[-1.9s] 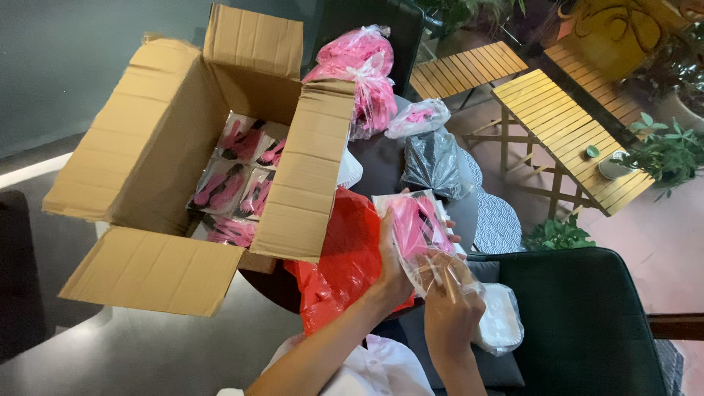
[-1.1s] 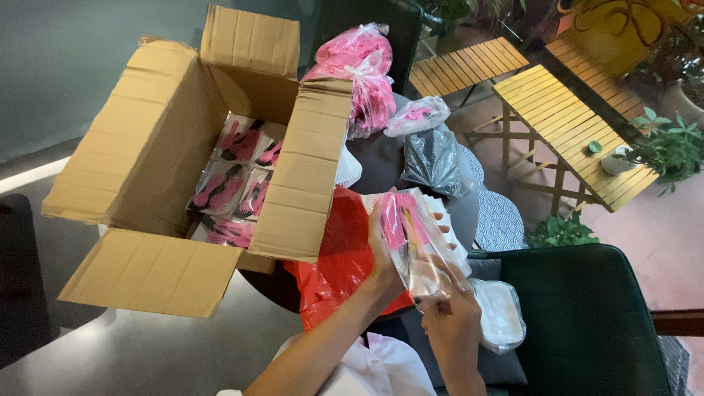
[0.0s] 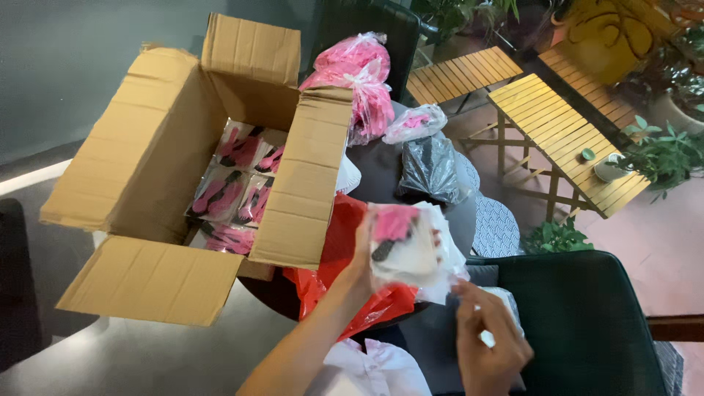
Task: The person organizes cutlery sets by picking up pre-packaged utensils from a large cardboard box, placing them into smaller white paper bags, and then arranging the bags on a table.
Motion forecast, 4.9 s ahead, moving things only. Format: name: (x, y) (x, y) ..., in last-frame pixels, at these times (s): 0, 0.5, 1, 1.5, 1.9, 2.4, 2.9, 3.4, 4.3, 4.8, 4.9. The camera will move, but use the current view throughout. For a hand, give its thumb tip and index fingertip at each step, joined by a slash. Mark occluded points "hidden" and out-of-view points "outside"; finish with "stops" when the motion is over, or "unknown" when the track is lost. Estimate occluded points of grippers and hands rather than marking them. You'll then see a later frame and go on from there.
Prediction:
clear packet of pink cutlery and white paper plates: (403, 244) (396, 254) (385, 264) (384, 300) (367, 294) (382, 291) (390, 252) (404, 265) (385, 282) (376, 291) (376, 292)
left hand: (373, 203)/(411, 215) (390, 201)/(441, 239) (390, 211)/(424, 248) (373, 308)/(401, 248) (388, 252)/(400, 243) (403, 267)/(408, 236) (369, 207)/(426, 227) (383, 230)/(399, 244) (369, 283)/(382, 269) (347, 295)/(366, 278) (355, 293)/(367, 280)
right hand: (468, 296)/(458, 284) (495, 298)/(484, 290) (483, 303)/(475, 290) (421, 290)/(412, 265) (410, 290)/(400, 274) (414, 293)/(396, 272) (435, 288)/(436, 264) (441, 290)/(447, 275) (421, 311)/(421, 308) (385, 332)/(376, 298) (394, 333)/(373, 294)

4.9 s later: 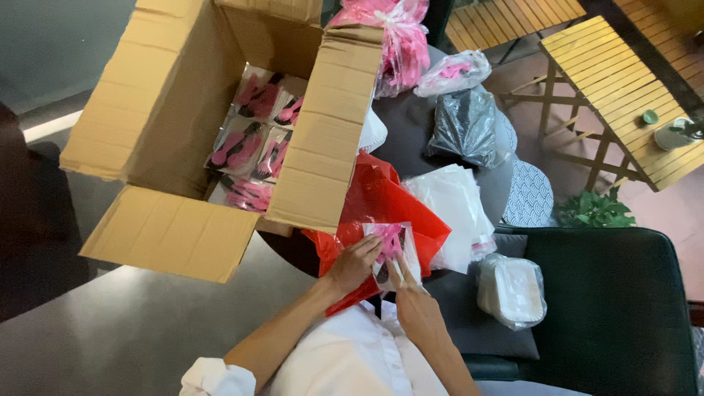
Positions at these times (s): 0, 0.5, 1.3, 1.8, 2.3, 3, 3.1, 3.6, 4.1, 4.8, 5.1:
clear packet of pink cutlery and white paper plates: (393, 255) (394, 254) (396, 254) (396, 253) (397, 251) (408, 269) (405, 265) (401, 253) (398, 246) (397, 249) (391, 241)
left hand: (371, 255)/(384, 243) (374, 256)/(385, 246) (372, 256)/(385, 243) (371, 253)/(386, 245) (373, 250)/(390, 242) (399, 249)/(398, 251) (396, 236)/(398, 238) (388, 204)/(390, 206) (385, 198)/(393, 199) (376, 205)/(387, 205) (359, 192)/(357, 186)
right hand: (409, 297)/(390, 258) (402, 286)/(390, 255) (397, 286)/(397, 254) (402, 286)/(401, 255) (427, 290)/(439, 284) (438, 240)/(437, 236) (436, 228)/(436, 225) (428, 205)/(428, 205) (392, 203)/(384, 194) (422, 182)/(423, 178) (526, 195)/(527, 194)

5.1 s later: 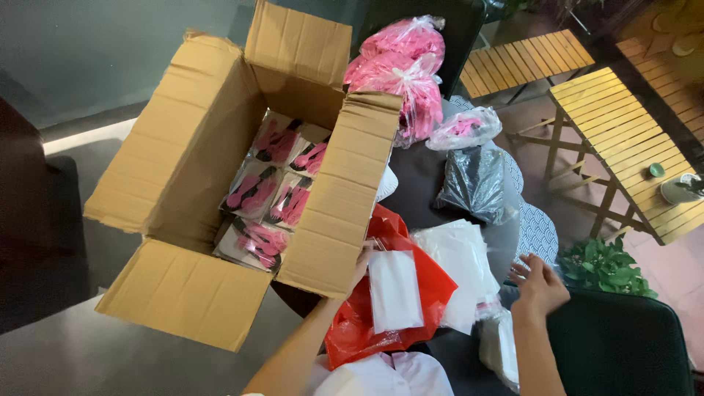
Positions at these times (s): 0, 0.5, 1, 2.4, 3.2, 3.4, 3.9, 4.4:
clear packet of pink cutlery and white paper plates: (395, 289) (409, 283) stops
left hand: (367, 239)/(364, 231) (416, 237)/(419, 233) (454, 293)/(459, 285) (432, 305)/(439, 291) (435, 304)/(442, 301) (442, 316)/(456, 312) (442, 335)/(445, 327) (441, 327)/(455, 322)
right hand: (531, 259)/(532, 258) (523, 317)/(521, 307) (463, 294)/(466, 286) (441, 291)/(442, 285) (447, 299)/(433, 293) (439, 309)/(428, 300) (442, 325)/(431, 315) (446, 320)/(437, 310)

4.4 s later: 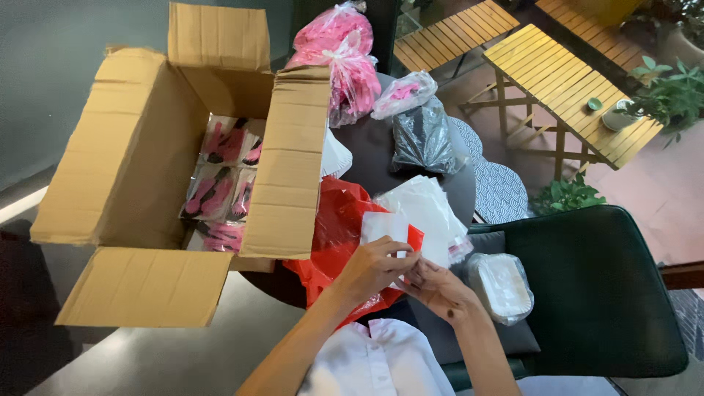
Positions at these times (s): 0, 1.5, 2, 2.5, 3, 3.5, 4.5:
clear packet of pink cutlery and white paper plates: (384, 244) (384, 244) (384, 244) (384, 244) (385, 262) (395, 248) (399, 290)
left hand: (408, 264)/(419, 255) (443, 213)/(450, 218) unknown
right hand: (416, 261)/(407, 256) (430, 251)/(424, 239) (441, 73)/(441, 68) (443, 76)/(439, 71) (411, 222)/(411, 225) (428, 237)/(426, 234) (454, 354)/(444, 323)

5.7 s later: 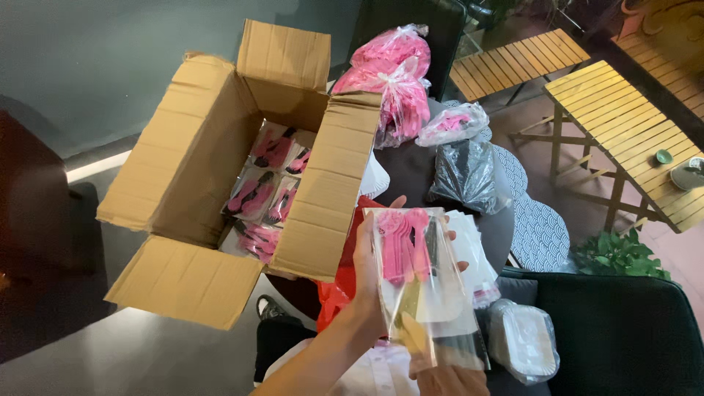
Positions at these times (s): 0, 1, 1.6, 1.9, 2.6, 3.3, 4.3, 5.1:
clear packet of pink cutlery and white paper plates: (418, 277) (380, 259) (400, 325) (358, 330) (297, 281) (289, 236) (287, 222) (276, 213)
left hand: (377, 214)/(407, 197) (345, 209)/(380, 202) (365, 337)/(380, 282) (348, 284)/(354, 282) (277, 232)/(274, 237) (268, 197)/(273, 188) (272, 191)/(271, 187) (258, 183)/(261, 185)
right hand: (402, 351)/(406, 314) (416, 310)/(448, 293) (418, 288)/(424, 291) (404, 263)/(405, 257) (327, 221)/(335, 216) (321, 197)/(329, 185) (319, 185)/(315, 179) (320, 185)/(314, 178)

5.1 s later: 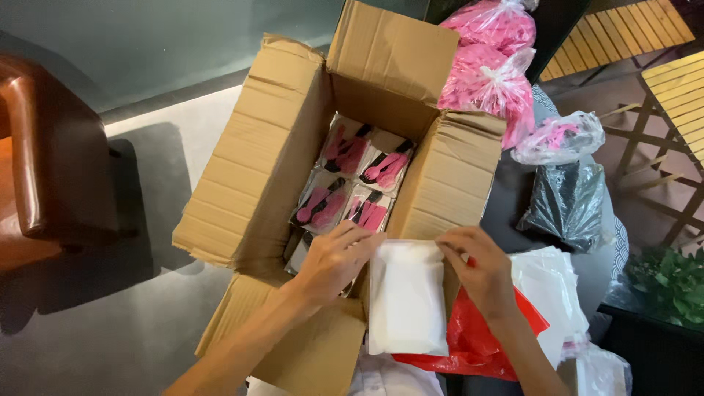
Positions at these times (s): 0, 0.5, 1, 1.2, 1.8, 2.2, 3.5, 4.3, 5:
clear packet of pink cutlery and white paper plates: (407, 297) (407, 297) (409, 292) (411, 293) (416, 291) (417, 289) (412, 313) (406, 274) (411, 305)
left hand: (374, 243)/(379, 246) (372, 246)/(377, 237) (377, 245)/(382, 229) (377, 245)/(383, 228) (388, 241)/(391, 230) (383, 236)/(385, 237) (369, 280)/(375, 273) (377, 224)/(379, 228) (383, 256)/(388, 249)
right hand: (442, 245)/(437, 238) (435, 254)/(444, 229) (432, 244)/(440, 225) (432, 242)/(435, 230) (437, 235)/(439, 226) (449, 236)/(442, 232) (451, 273)/(437, 267) (453, 242)/(446, 237) (452, 261)/(452, 249)

